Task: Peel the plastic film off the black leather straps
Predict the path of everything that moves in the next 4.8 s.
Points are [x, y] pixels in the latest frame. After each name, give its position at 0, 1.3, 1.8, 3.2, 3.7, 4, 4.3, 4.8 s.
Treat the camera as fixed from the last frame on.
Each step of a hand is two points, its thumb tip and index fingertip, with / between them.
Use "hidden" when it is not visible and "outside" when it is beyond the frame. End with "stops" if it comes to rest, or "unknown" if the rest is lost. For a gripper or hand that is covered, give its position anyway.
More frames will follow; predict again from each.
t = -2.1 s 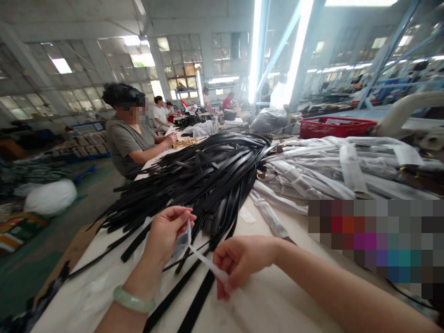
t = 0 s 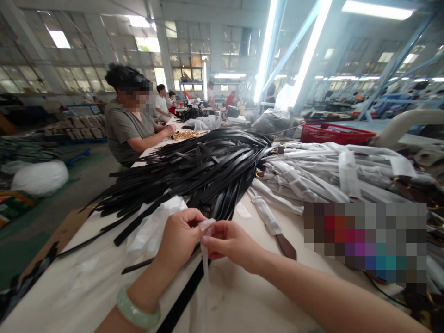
translucent plastic sleeve: [205, 282] [194, 274] [196, 279] hidden hidden hidden hidden hidden
black leather strap: hidden [227, 211] [224, 225] outside hidden hidden hidden hidden
left hand: [211, 221]/[208, 229] [212, 230]/[206, 233] [213, 229]/[208, 232] outside unknown
right hand: [199, 241]/[205, 242] [227, 201]/[230, 206] [223, 210]/[227, 213] unknown

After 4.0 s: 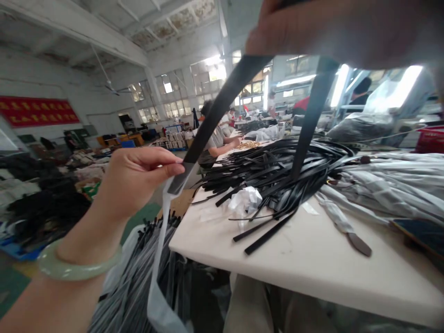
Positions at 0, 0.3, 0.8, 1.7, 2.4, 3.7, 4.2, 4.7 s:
translucent plastic sleeve: [155, 273] [141, 281] [223, 257] [238, 250] [230, 250] hidden hidden hidden
black leather strap: [257, 57] [271, 122] [264, 200] [258, 228] [238, 231] hidden hidden hidden
left hand: [187, 167]/[183, 165] [208, 191]/[204, 194] [253, 219]/[242, 225] [246, 232]/[233, 241] [244, 223]/[233, 232] unknown

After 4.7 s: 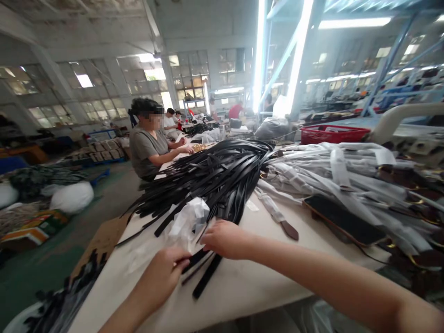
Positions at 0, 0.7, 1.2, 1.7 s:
black leather strap: [201, 254] [250, 205] [250, 206] [253, 215]
left hand: [188, 259]/[195, 261] [199, 211]/[197, 219] unknown
right hand: [207, 251]/[204, 245] [224, 212]/[225, 214] [221, 220]/[223, 222] [244, 200]/[243, 205]

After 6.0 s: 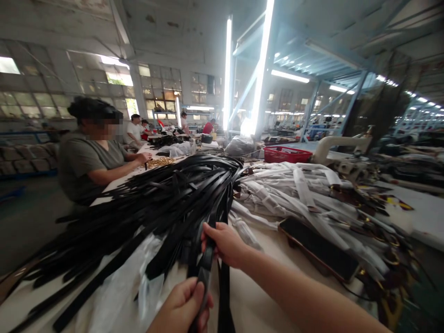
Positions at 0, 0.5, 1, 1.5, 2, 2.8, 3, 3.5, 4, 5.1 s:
translucent plastic sleeve: [203, 282] outside outside outside outside [219, 244] [216, 246] [206, 224] outside outside
black leather strap: [208, 250] [197, 267] [200, 249] [214, 225] [202, 243] [240, 194] [241, 192] [262, 187] [210, 248] outside
left hand: [206, 278]/[210, 305] [204, 269]/[203, 289] [201, 268]/[200, 284] [202, 272]/[200, 295] [199, 266]/[200, 287] outside/[164, 308] [154, 326]/[181, 283] unknown
right hand: [201, 219]/[204, 236] [191, 243]/[184, 271] [199, 233]/[195, 247] [205, 227]/[202, 234] [189, 267]/[191, 277] [236, 193]/[237, 202] [236, 195]/[236, 200] [261, 184]/[257, 187] [211, 222]/[210, 230] [209, 231]/[194, 241]

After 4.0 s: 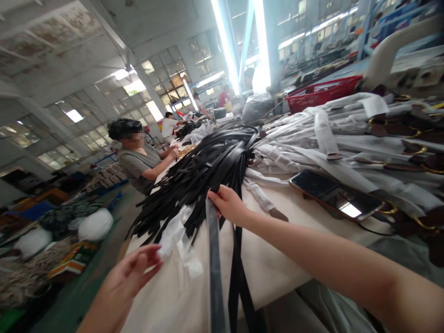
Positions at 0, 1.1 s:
translucent plastic sleeve: [215, 268] [182, 305]
black leather strap: [212, 208] [195, 257]
right hand: [208, 191]/[212, 197] [206, 197]/[199, 206]

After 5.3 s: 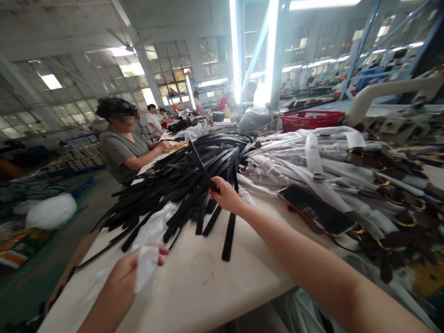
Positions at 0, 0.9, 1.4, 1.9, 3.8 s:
translucent plastic sleeve: hidden hidden hidden [181, 231] [193, 232]
black leather strap: [212, 185] [195, 227] [204, 190] [231, 166] [200, 226]
right hand: [215, 195]/[208, 189] [192, 241]/[202, 234] [200, 196]/[201, 203] [232, 164]/[224, 159] [201, 233]/[208, 227]

